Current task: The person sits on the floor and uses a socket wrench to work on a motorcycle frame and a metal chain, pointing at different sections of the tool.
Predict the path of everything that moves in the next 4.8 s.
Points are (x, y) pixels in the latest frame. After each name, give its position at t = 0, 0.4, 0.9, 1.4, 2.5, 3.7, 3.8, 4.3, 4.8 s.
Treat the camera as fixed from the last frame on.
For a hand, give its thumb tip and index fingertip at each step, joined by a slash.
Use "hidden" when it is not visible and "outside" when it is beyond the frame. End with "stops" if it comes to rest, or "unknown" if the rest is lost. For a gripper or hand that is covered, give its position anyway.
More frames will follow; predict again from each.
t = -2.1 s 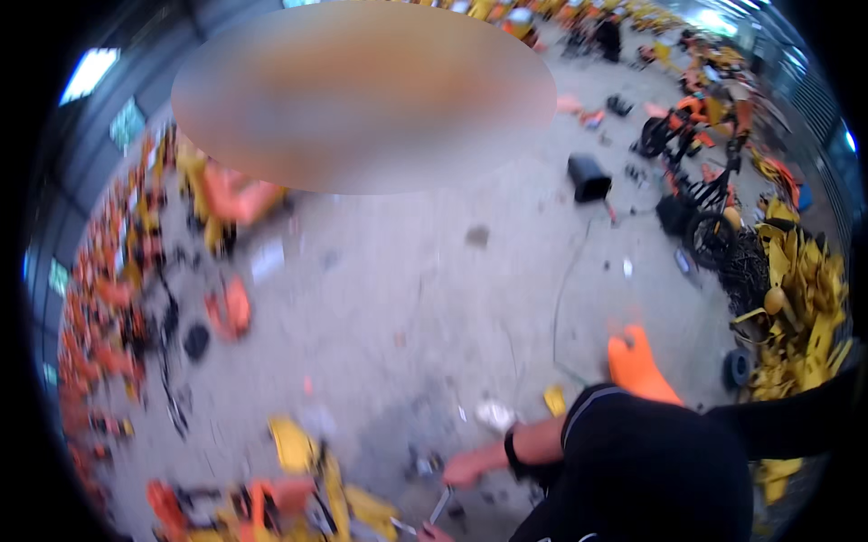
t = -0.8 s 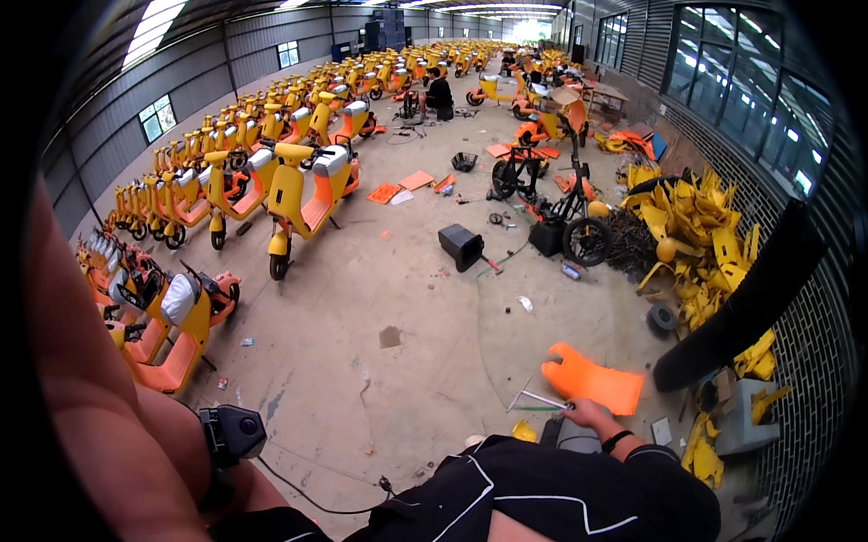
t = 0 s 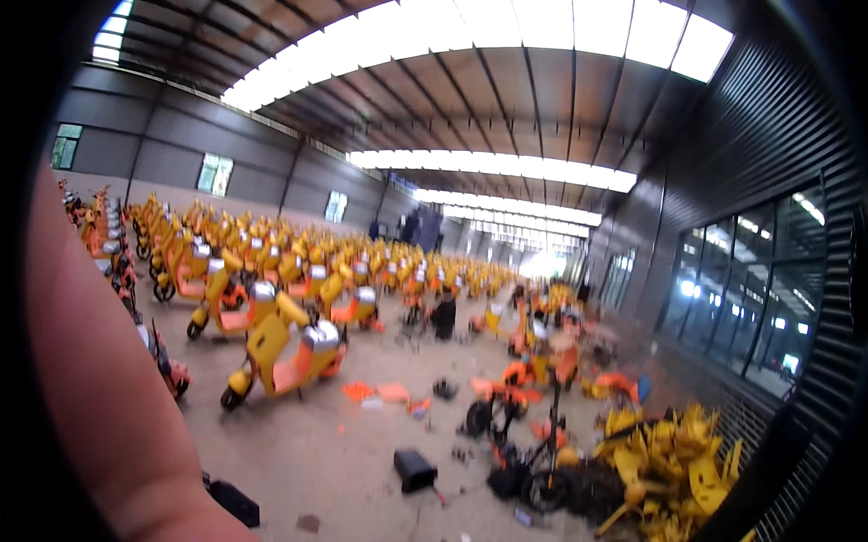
T-handle socket wrench: outside outside outside outside (486, 540) hidden hidden (238, 478) (285, 502)
left hand: outside/(341, 509) (378, 447)/(402, 387) (332, 503)/(340, 479) outside outside (331, 488)/(321, 482) (317, 479)/(309, 472) (239, 498)/(225, 495) (283, 511)/(275, 514)

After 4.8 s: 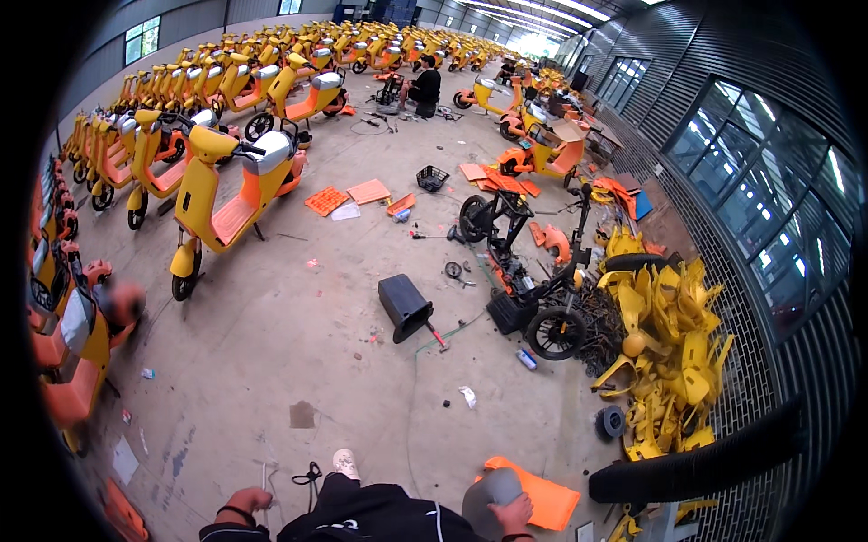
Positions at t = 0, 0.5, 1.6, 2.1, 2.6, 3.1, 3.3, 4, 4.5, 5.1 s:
T-handle socket wrench: (263, 484) (246, 407) (269, 286) (245, 244) (267, 238) (247, 240) (255, 239) (261, 247) (297, 233) (331, 206)
gray scooter seat cushion: (491, 501) (481, 465) (453, 331) (425, 341) (410, 291) (421, 278) (410, 289) (413, 315) (431, 314) (474, 304)
left hand: (267, 500)/(262, 505) (250, 408)/(244, 418) (273, 290)/(264, 304) (250, 248)/(244, 258) (270, 242)/(260, 252) (255, 247)/(246, 257) (260, 245)/(251, 255) (264, 253)/(257, 261) (300, 235)/(290, 245) (332, 210)/(322, 217)
right hand: (490, 506)/(522, 497) (482, 465)/(516, 465) (452, 329)/(485, 336) (419, 344)/(446, 359) (415, 294)/(441, 315) (421, 279)/(448, 288) (415, 294)/(439, 308) (410, 321)/(440, 336) (431, 321)/(458, 339) (464, 309)/(488, 318)

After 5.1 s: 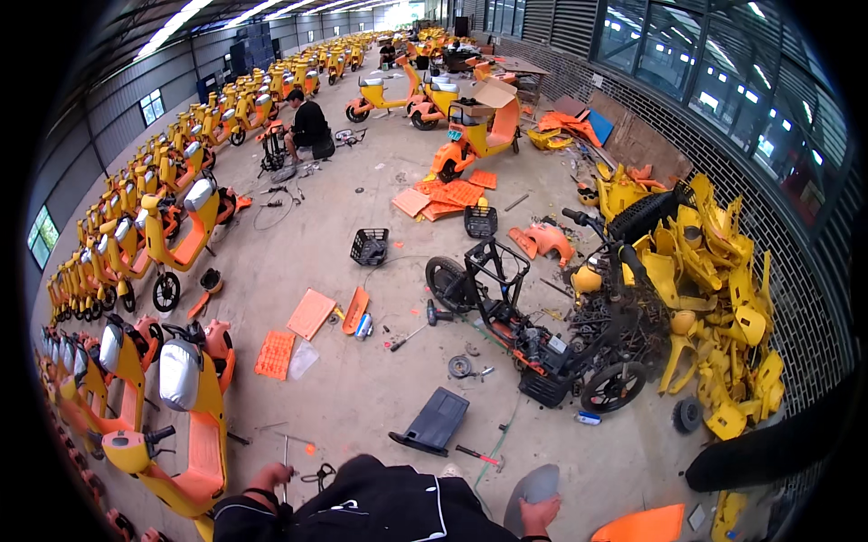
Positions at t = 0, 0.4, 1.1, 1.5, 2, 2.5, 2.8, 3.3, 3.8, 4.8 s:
T-handle socket wrench: (286, 461) (306, 421) (370, 301) (355, 311) (371, 320) (395, 327) (400, 323) (421, 304) (427, 314) (441, 314)
gray scooter seat cushion: (532, 499) (533, 432) (484, 322) (465, 324) (468, 307) (467, 341) (464, 347) (451, 372) (444, 400) hidden
short metal chain: hidden hidden hidden hidden hidden hidden (407, 333) (429, 315) (432, 323) hidden
left hand: (291, 467)/(288, 481) (310, 425)/(304, 437) (373, 300)/(367, 311) (361, 310)/(354, 324) (377, 316)/(369, 332) (402, 327)/(391, 338) (407, 323)/(399, 335) (427, 305)/(427, 317) (433, 315)/(430, 325) (445, 310)/(449, 321)
right hand: (520, 500)/(553, 496) (522, 444)/(552, 428) (482, 344)/(504, 323) (467, 343)/(476, 325) (468, 331)/(472, 308) (464, 357)/(467, 338) (466, 360)/(479, 347) (461, 376)/(464, 369) (460, 399)/(454, 399) (459, 380)/(469, 386)

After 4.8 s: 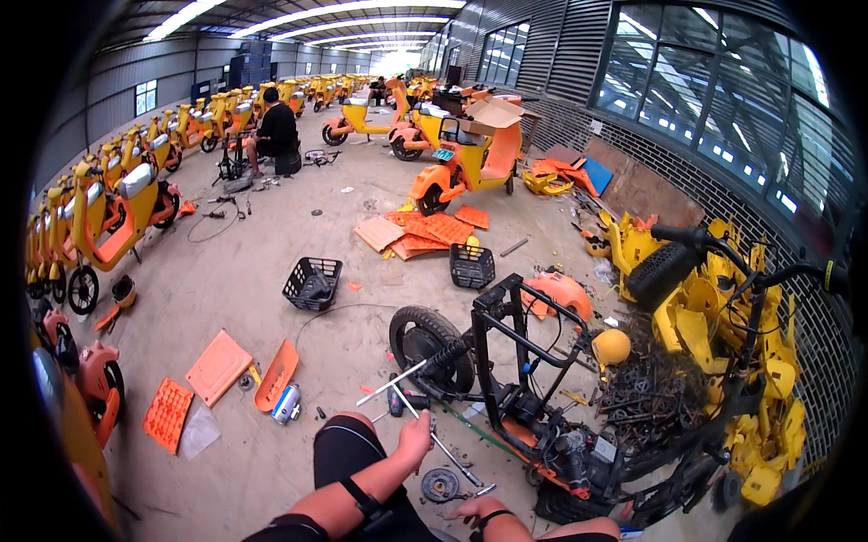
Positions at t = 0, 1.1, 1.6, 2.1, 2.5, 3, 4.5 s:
T-handle socket wrench: (416, 416) (395, 413) (383, 452) (393, 462) (395, 460) (418, 410) (423, 473)
short metal chain: hidden (407, 420) (394, 459) (405, 469) (407, 469) (430, 413) (417, 492)
left hand: (424, 409)/(431, 429) (401, 407)/(405, 424) (388, 447)/(396, 461) (398, 456)/(407, 472) (402, 455)/(410, 472) (424, 398)/(427, 419) (408, 466)/(431, 489)
right hand: (444, 519)/(458, 520) outside/(425, 541) outside outside outside outside (427, 511)/(425, 518)

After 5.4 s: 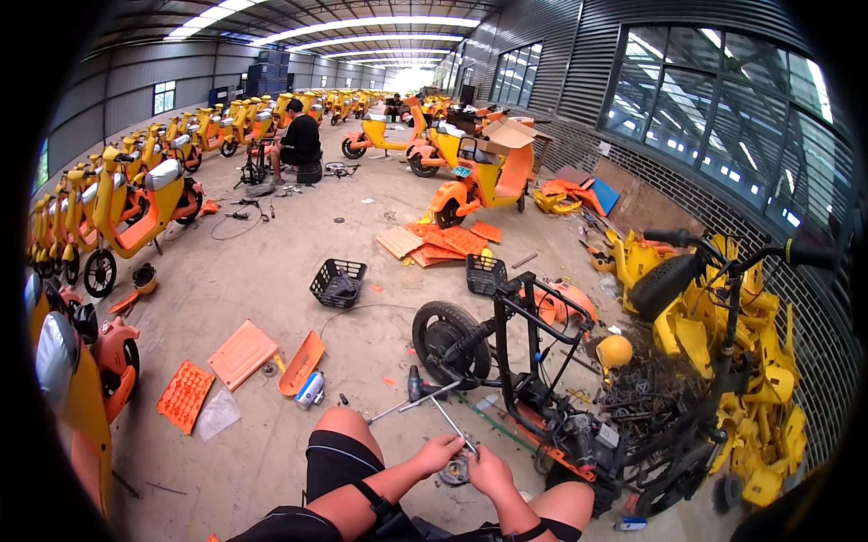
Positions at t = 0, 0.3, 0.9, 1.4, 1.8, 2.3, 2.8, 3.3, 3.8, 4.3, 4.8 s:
T-handle socket wrench: (450, 421) (458, 423) (460, 424) (456, 423) (478, 416) (477, 415) (481, 417) (473, 426) (466, 423) (464, 432) (474, 430)
short metal chain: (461, 454) (467, 451) (465, 452) (469, 448) (478, 444) (467, 446) (470, 446) (474, 457) (460, 449) (459, 457) (469, 462)
left hand: (463, 438)/(465, 448) (465, 440)/(469, 446) (464, 437)/(471, 445) (458, 441)/(460, 440) (436, 361)/(452, 325) (380, 214)/(396, 141) (236, 212)/(301, 166) (216, 225)/(279, 176) (461, 245)/(501, 161) (246, 279)/(290, 256) (244, 342)/(249, 321)

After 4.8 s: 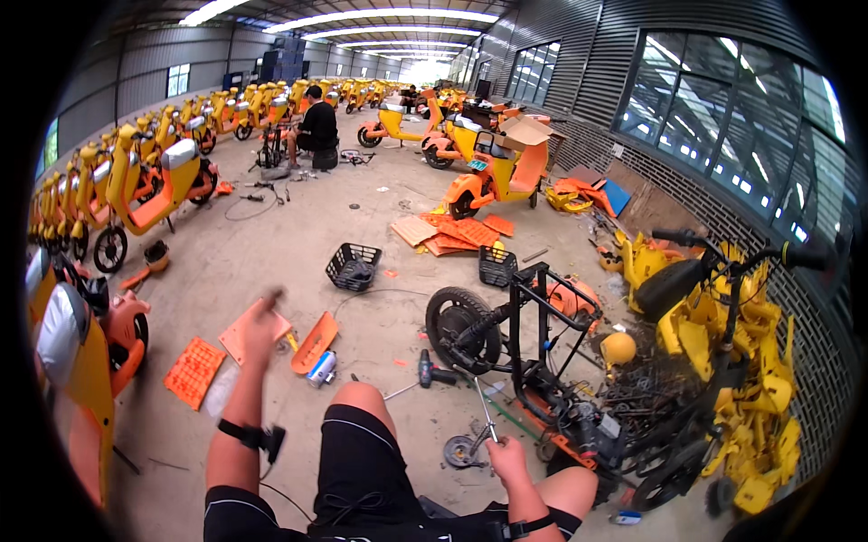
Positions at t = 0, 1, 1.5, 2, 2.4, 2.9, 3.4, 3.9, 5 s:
T-handle socket wrench: (486, 409) (471, 406) (453, 404) (483, 397) (495, 409) (488, 407) (484, 408) (482, 428) (503, 390)
left hand: (270, 312)/(275, 292) (469, 416)/(466, 415) (461, 408)/(453, 407) (466, 255)/(537, 184) (260, 247)/(298, 205) (303, 205)/(274, 184) (355, 237)/(308, 192) (576, 342)/(574, 289) (513, 423)/(502, 399)
right hand: (487, 441)/(492, 442) (472, 439)/(481, 436) (460, 436)/(464, 435) (480, 428)/(483, 426) (492, 441)/(495, 440) (488, 441)/(492, 441) (483, 440)/(487, 440) (475, 434)/(480, 431) (516, 422)/(521, 416)

